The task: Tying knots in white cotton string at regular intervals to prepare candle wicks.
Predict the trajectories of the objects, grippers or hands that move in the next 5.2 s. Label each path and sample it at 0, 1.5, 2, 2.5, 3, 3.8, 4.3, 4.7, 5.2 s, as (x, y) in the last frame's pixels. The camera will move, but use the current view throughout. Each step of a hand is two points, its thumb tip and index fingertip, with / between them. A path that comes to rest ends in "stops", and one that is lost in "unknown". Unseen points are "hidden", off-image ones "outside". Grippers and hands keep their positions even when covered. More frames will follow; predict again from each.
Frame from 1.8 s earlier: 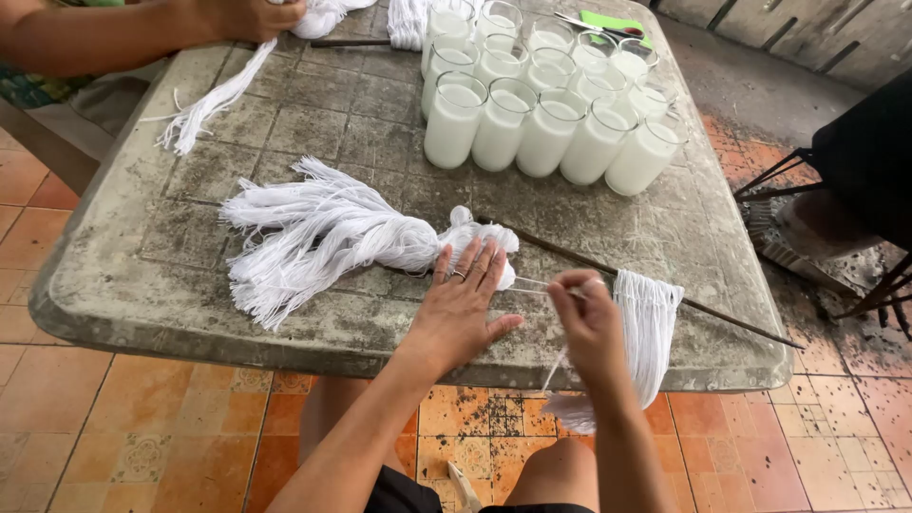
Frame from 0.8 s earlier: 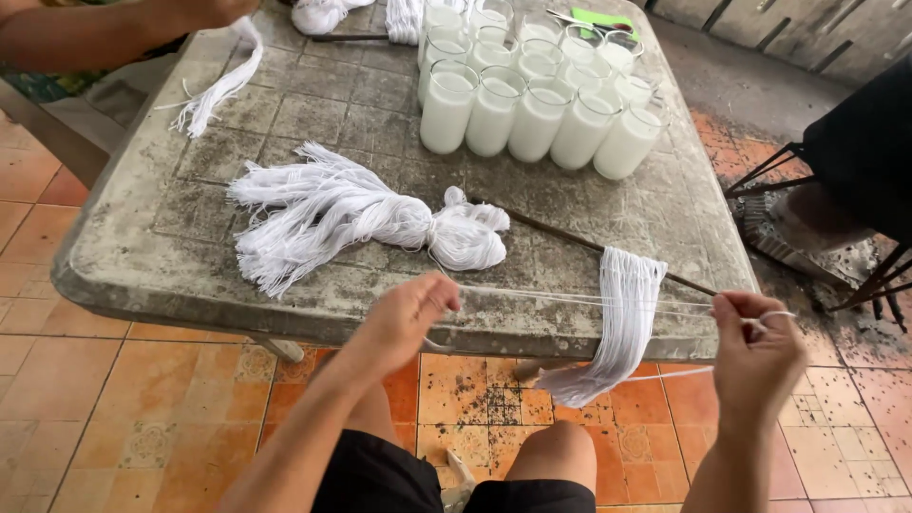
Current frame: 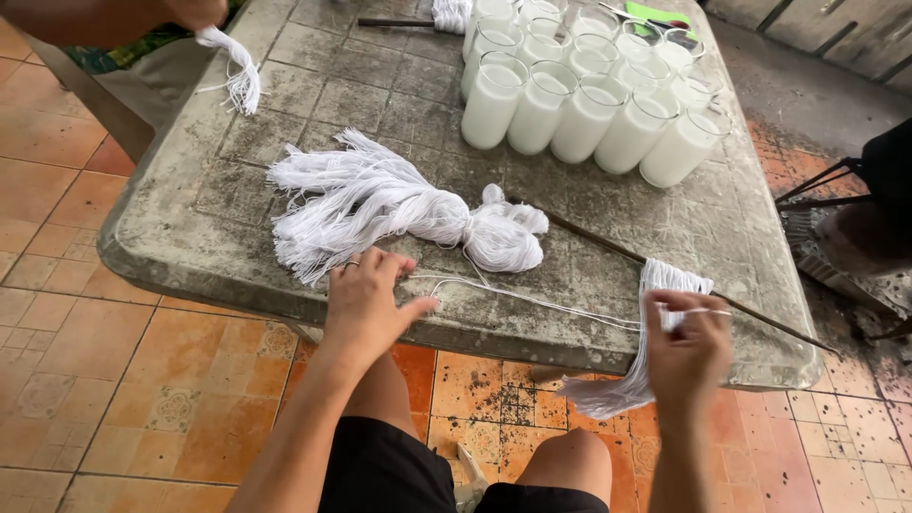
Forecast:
white cotton string: (549, 304) (596, 334) (603, 336) (586, 387) (539, 336) (525, 385) (583, 365) (568, 360) (558, 365)
left hand: (436, 307)/(411, 268) (443, 328)/(443, 321) (437, 313)/(422, 313) (469, 313)/(459, 312) (521, 361)/(520, 367) (559, 383)/(570, 370) (567, 366)/(556, 357) (552, 361)/(568, 355) (551, 361)/(542, 368)
right hand: (648, 298)/(653, 302) (747, 346)/(755, 350) (769, 360)/(773, 370) (854, 393)/(798, 413) (537, 337)/(538, 330) (571, 378)/(575, 372) (565, 359)/(566, 361) (570, 364)/(570, 364) (562, 361)/(561, 373)

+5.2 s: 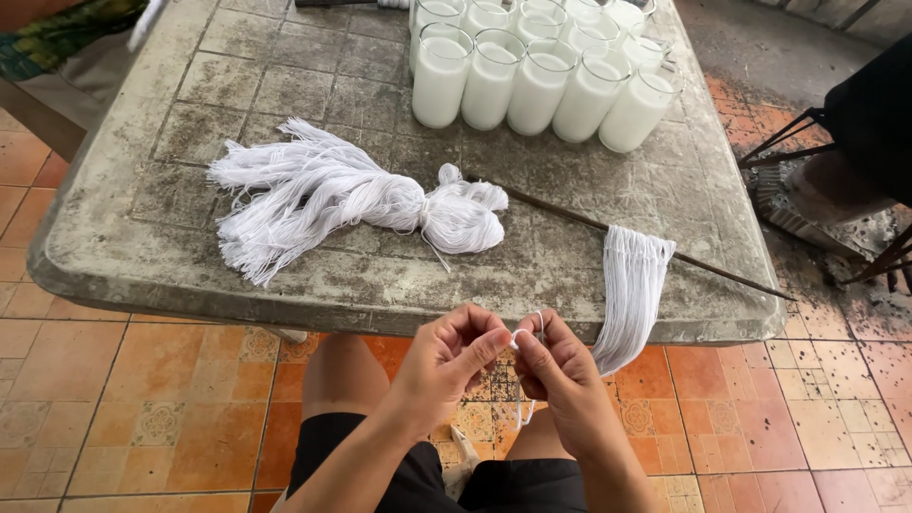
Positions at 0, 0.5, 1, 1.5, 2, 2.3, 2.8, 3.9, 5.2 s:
white cotton string: (517, 339) (519, 339) (510, 348) (493, 341) (513, 339) (506, 336) (529, 342) hidden hidden
white cotton string: hidden hidden hidden hidden hidden hidden hidden (553, 244) (503, 279)
left hand: (508, 336)/(501, 344) (517, 353)/(506, 328) (501, 337)/(492, 352) (472, 314)/(467, 328) (494, 338)/(488, 347) (486, 346)/(479, 351) (520, 363)/(537, 381) (503, 268)/(486, 219) (389, 263)/(380, 250)
right hand: (523, 335)/(524, 347) (525, 338)/(525, 349) (520, 344)/(526, 366) (514, 356)/(503, 354) (521, 349)/(507, 321) (508, 345)/(507, 350) (541, 308)/(506, 304) (613, 262)/(602, 265) (610, 277)/(604, 299)

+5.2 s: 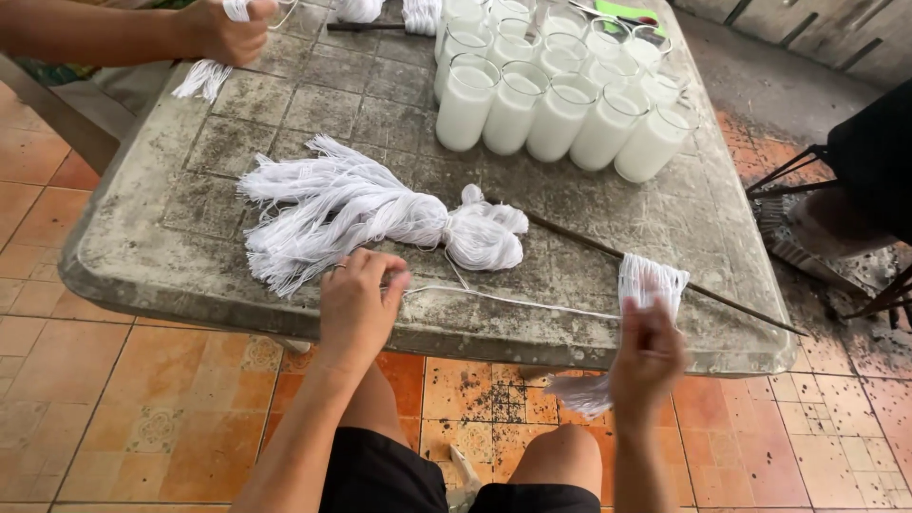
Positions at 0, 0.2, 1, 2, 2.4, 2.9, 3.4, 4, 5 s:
white cotton string: (520, 302) (497, 299) (503, 327) (531, 315) (524, 354) (515, 351) (508, 353) (511, 367) (541, 348)
left hand: (408, 280)/(400, 267) (430, 304)/(420, 297) (469, 332)/(471, 335) (449, 332)/(460, 312) (488, 350)/(500, 352) (500, 370)/(506, 383) (500, 371)/(509, 375) (506, 392)/(518, 416) (476, 363)/(490, 380)
right hand: (627, 305)/(620, 326) (517, 304)/(483, 311) (487, 330)/(484, 335) (516, 317)/(510, 320) (502, 371)/(499, 377) (500, 359)/(494, 357) (490, 363)/(490, 345) (519, 387)/(480, 370) (614, 328)/(619, 330)

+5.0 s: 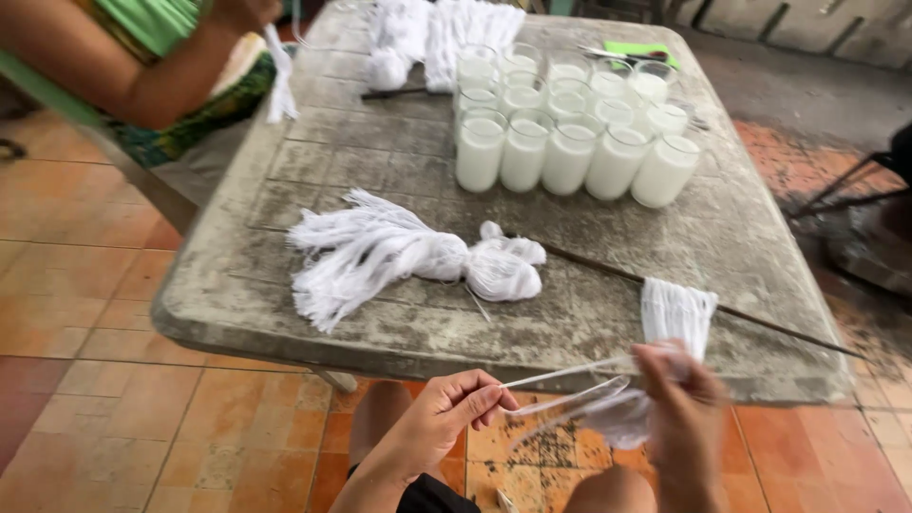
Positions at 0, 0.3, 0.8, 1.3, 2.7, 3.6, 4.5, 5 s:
white cotton string: (563, 375) (607, 365) (597, 364) (529, 376) (550, 393) (557, 391) (533, 397) (544, 427)
left hand: (497, 389)/(513, 406) (456, 369)/(458, 366) (445, 352)/(443, 352) (496, 387)/(495, 384) (539, 400)/(524, 391) (545, 403)/(542, 399) (506, 379)/(509, 389) (516, 381)/(518, 392)
right hand: (637, 354)/(642, 356) (777, 363)/(784, 400) (848, 394)/(851, 384) (505, 389)/(505, 382) (566, 398)/(567, 397) (561, 403)/(557, 398) (555, 408)/(547, 415) (646, 384)/(646, 402)

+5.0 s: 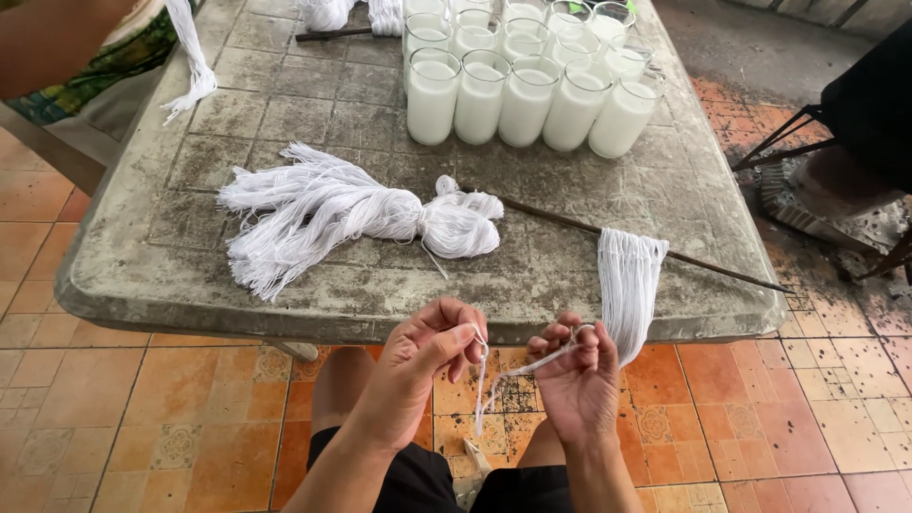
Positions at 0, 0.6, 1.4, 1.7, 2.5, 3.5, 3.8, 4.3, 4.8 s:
white cotton string: (502, 375) (514, 338) (530, 350) (533, 360) (512, 341) (510, 361) (517, 360) (517, 372) (520, 381)
left hand: (471, 331)/(473, 342) (469, 321)/(492, 319) (506, 371)/(505, 380) (519, 384)/(522, 377) (494, 340)/(494, 347) (490, 357)/(484, 368) (492, 364)/(482, 375) (504, 362)/(491, 372) (506, 357)/(491, 363)
right hand: (598, 326)/(598, 343) (514, 352)/(515, 362) (543, 344)/(545, 349) (553, 333)/(551, 339) (531, 342)/(530, 350) (490, 371)/(498, 371) (496, 370)/(490, 365) (509, 383)/(505, 378) (522, 406)/(512, 409)

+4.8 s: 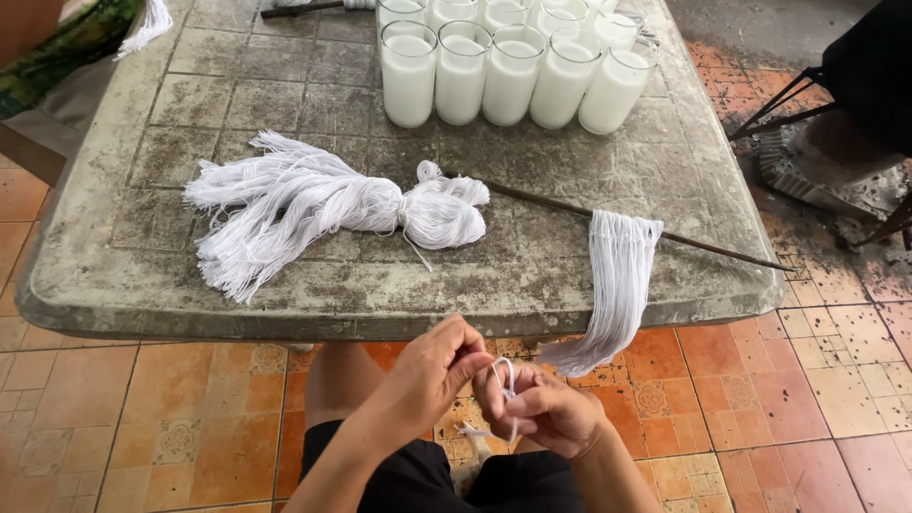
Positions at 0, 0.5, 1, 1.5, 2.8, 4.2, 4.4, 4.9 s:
white cotton string: (506, 382) (510, 342) (516, 361) (497, 345) (485, 356) hidden hidden hidden
white cotton string: hidden hidden hidden hidden hidden (576, 422) (570, 308) (534, 281)
left hand: (489, 358)/(476, 364) (497, 363)/(497, 335) (458, 395)/(449, 417) (508, 348)/(493, 327) (452, 406)/(453, 389) (501, 296)/(529, 276) (500, 339)/(519, 367) (374, 278)/(363, 290)
right hand: (508, 408)/(499, 411) (504, 347)/(465, 332) (596, 309)/(562, 284) (524, 319)/(484, 294) (494, 244)/(493, 238) (584, 371)/(589, 364) (632, 287)/(634, 291) (705, 274)/(710, 284)

